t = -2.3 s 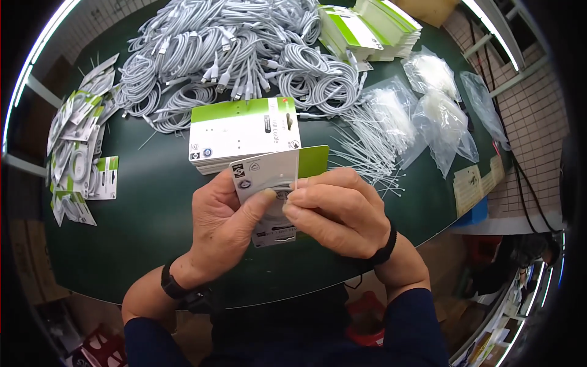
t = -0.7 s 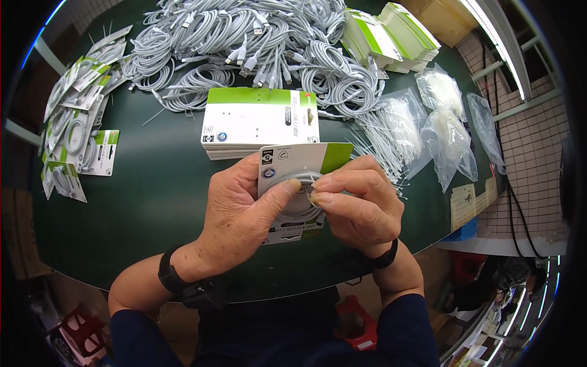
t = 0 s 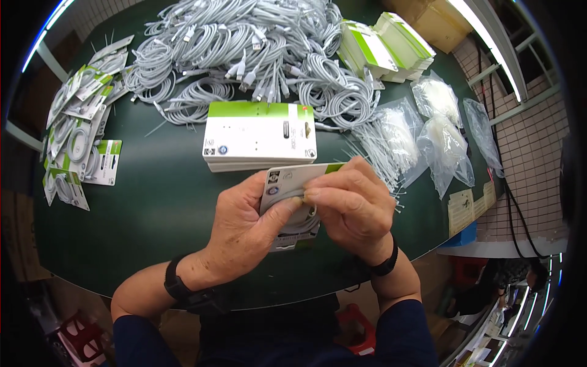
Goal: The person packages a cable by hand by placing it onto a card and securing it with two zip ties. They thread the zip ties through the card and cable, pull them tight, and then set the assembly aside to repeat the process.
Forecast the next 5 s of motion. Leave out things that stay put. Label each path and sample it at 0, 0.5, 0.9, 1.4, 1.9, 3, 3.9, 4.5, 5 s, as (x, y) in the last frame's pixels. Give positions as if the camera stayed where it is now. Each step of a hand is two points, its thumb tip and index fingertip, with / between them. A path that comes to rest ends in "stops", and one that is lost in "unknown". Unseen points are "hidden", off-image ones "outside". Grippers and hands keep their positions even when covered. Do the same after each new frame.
green and white packaging card: (295, 204) (291, 213) (307, 218) (311, 223) (308, 230) (280, 203) (300, 198) (189, 147) (63, 102)
coiled white USB cable: (295, 213) (293, 222) (304, 225) (308, 231) (303, 238) (281, 203) (300, 199) (186, 140) (59, 103)
white zip tie: (305, 200) (307, 211) (311, 223) (315, 226) (311, 196) (282, 178) hidden hidden hidden
left hand: (297, 204)/(302, 183) (292, 205)/(299, 182) (299, 217)/(303, 192) (300, 228)/(305, 205) (301, 228)/(304, 208) (277, 176)/(274, 157) (286, 198)/(281, 160) (168, 166)/(175, 146) (82, 110)/(89, 107)
right hand: (311, 196)/(312, 195) (312, 198)/(306, 190) (348, 164)/(349, 153) (315, 202)/(316, 205) (310, 180)/(312, 182) (295, 192)/(300, 166) (313, 188)/(311, 159) (314, 179)/(314, 161) (293, 194)/(292, 182)

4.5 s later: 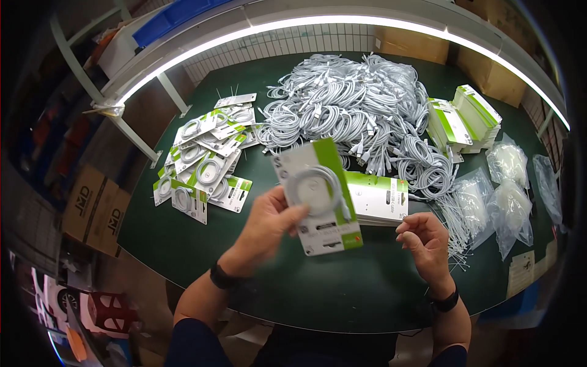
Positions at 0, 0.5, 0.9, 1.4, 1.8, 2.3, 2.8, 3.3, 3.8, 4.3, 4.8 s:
green and white packaging card: (318, 197) (194, 129) stops
coiled white USB cable: (316, 192) (190, 130) stops
coiled white USB cable: hidden hidden (278, 117) (281, 117) (269, 90) (394, 196) (419, 207) (379, 197) (394, 222) (382, 231) (375, 251)
left hand: (303, 207)/(309, 195) (217, 144)/(221, 143) (285, 137)/(282, 124) (290, 126)/(282, 123) (280, 98)/(276, 99) (382, 210)/(400, 195) (402, 255)/(412, 223) (359, 203)/(377, 210) (371, 211)/(392, 231) (352, 191)/(383, 206) (377, 251)/(385, 233)
right hand: (403, 233)/(405, 220) (386, 244)/(387, 235) (386, 246)/(387, 241) (385, 247)/(387, 242) (384, 249)/(386, 243) (397, 245)/(398, 222) (410, 232)/(416, 215) (396, 254)/(388, 240) (414, 222)/(390, 220) (406, 222)/(384, 227) (384, 251)/(379, 268)

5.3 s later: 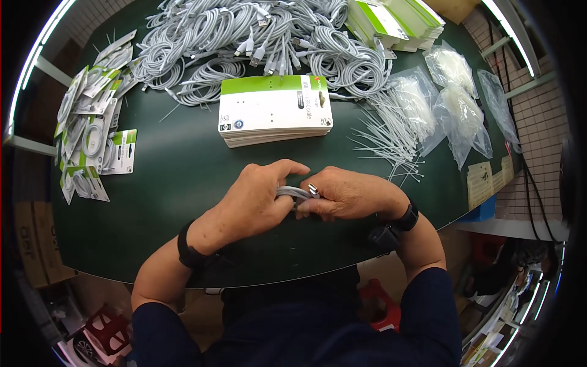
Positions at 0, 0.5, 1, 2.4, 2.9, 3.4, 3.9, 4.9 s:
coiled white USB cable: (293, 196) (288, 179) (303, 146) (312, 149) (307, 165) (308, 147) (320, 134) (368, 101)
green and white packaging card: (274, 104) (274, 104) (274, 104) (274, 104) (274, 104) (274, 104) (274, 104) (286, 90)
left hand: (290, 193)/(302, 178) (285, 175)/(293, 146) (334, 202)/(338, 135) (309, 189)/(336, 178) (290, 201)/(321, 189) (294, 184)/(312, 179) (296, 168)/(312, 155) (262, 117)/(270, 90)
right hand: (297, 207)/(303, 215) (295, 187)/(299, 202) (321, 153)/(318, 180) (329, 176)/(325, 163) (327, 198)/(325, 180) (320, 179)/(302, 157) (331, 168)/(317, 143) (378, 126)/(381, 99)

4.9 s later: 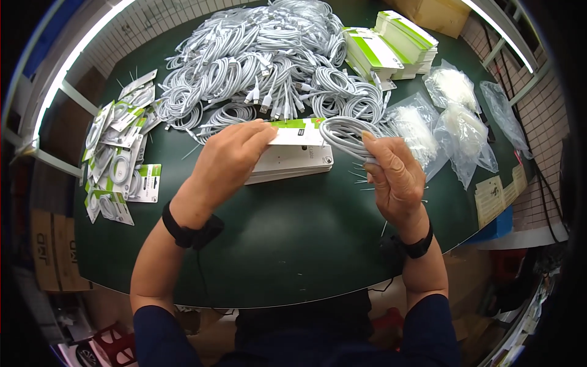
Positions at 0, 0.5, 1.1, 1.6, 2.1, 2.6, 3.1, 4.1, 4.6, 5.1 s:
coiled white USB cable: (353, 139) (298, 178) (293, 188) (294, 195) (295, 186) (287, 191) (289, 191) (289, 193) (283, 186) (264, 184)
green and white packaging card: (286, 133) (297, 206) (276, 219) (296, 208) (294, 190) (281, 188) (283, 190) (285, 188) (285, 185) (274, 183)
left hand: (267, 157)/(273, 134) (285, 220)/(288, 210) (277, 234)/(290, 223) (289, 226)/(298, 213) (287, 209)/(297, 192) (278, 188)/(280, 179) (280, 190)/(281, 181) (282, 196)/(279, 182) (278, 186)/(275, 173) (258, 183)/(252, 166)
right hand: (365, 161)/(363, 137) (316, 198)/(297, 179) (310, 208)/(291, 190) (310, 225)/(283, 206) (312, 214)/(288, 204) (301, 225)/(285, 208) (301, 219)/(293, 209) (300, 222)/(291, 210) (337, 177)/(336, 163) (381, 161)/(385, 153)

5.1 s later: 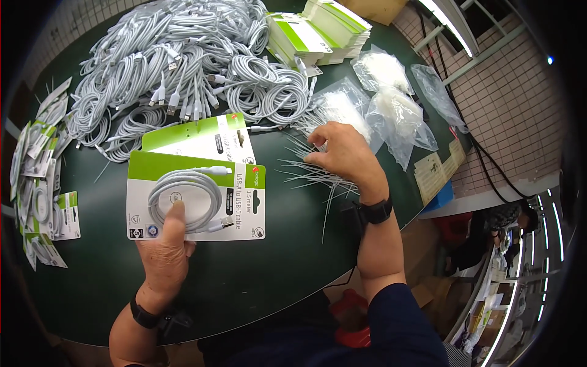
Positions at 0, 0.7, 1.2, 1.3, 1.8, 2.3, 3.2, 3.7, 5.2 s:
coiled white USB cable: (184, 201) (185, 207) (212, 249) (228, 270) (303, 298) hidden hidden hidden (304, 277)
green and white packaging card: (195, 197) (197, 202) (210, 233) (224, 247) (274, 292) (275, 287) (290, 302) (288, 301) (265, 278)
white zip tie: hidden hidden (299, 129) (300, 124) (285, 165) (273, 187) (302, 239) (290, 265) (257, 238)
left hand: (177, 202)/(168, 181) (178, 201)/(167, 182) (206, 251)/(201, 232) (215, 259)/(209, 240) (256, 296)/(268, 278) (251, 295)/(270, 280) (265, 303)/(286, 288) (265, 303)/(283, 287) (252, 275)/(260, 259)
right hand: (312, 154)/(315, 144) (308, 147)/(312, 145) (301, 134)/(302, 136) (304, 127)/(304, 127) (278, 153)/(272, 150) (267, 187)/(258, 183) (276, 253)/(273, 241) (277, 279)/(272, 269) (281, 206)/(279, 175)

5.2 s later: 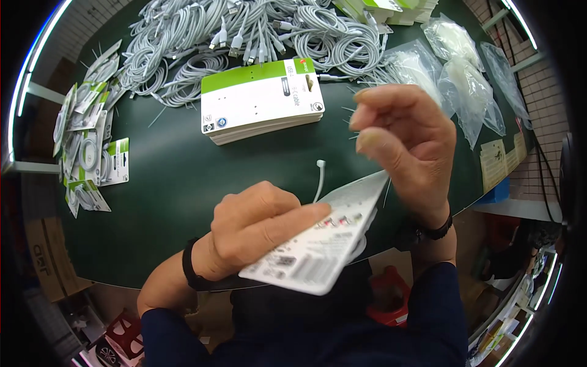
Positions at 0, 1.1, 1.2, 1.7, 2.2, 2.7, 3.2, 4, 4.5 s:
coiled white USB cable: (360, 240) (294, 105) (288, 102) (293, 106) (302, 109) (304, 112) (308, 113) (305, 113) (301, 111)
green and white packaging card: (318, 234) (286, 91) (284, 91) (288, 96) (293, 95) (290, 96) (293, 103) (293, 100) (290, 97)
white zip tie: (318, 188) (292, 159) (290, 157) (294, 148) (302, 158) (308, 163) (304, 169) (303, 179) (301, 183)
left hand: (304, 229)/(318, 212) (282, 108)/(274, 94) (278, 102)/(272, 89) (284, 107)/(281, 103) (297, 115)/(293, 102) (296, 119)/(292, 107) (293, 123)/(287, 106) (279, 119)/(276, 92) (285, 117)/(272, 88)
right hand: (351, 153)/(352, 119) (311, 175)/(309, 172) (316, 156)/(315, 149) (314, 154)/(300, 147) (303, 162)/(304, 158) (307, 152)/(306, 147) (308, 160)/(303, 150) (298, 171)/(305, 169) (296, 181)/(301, 178)

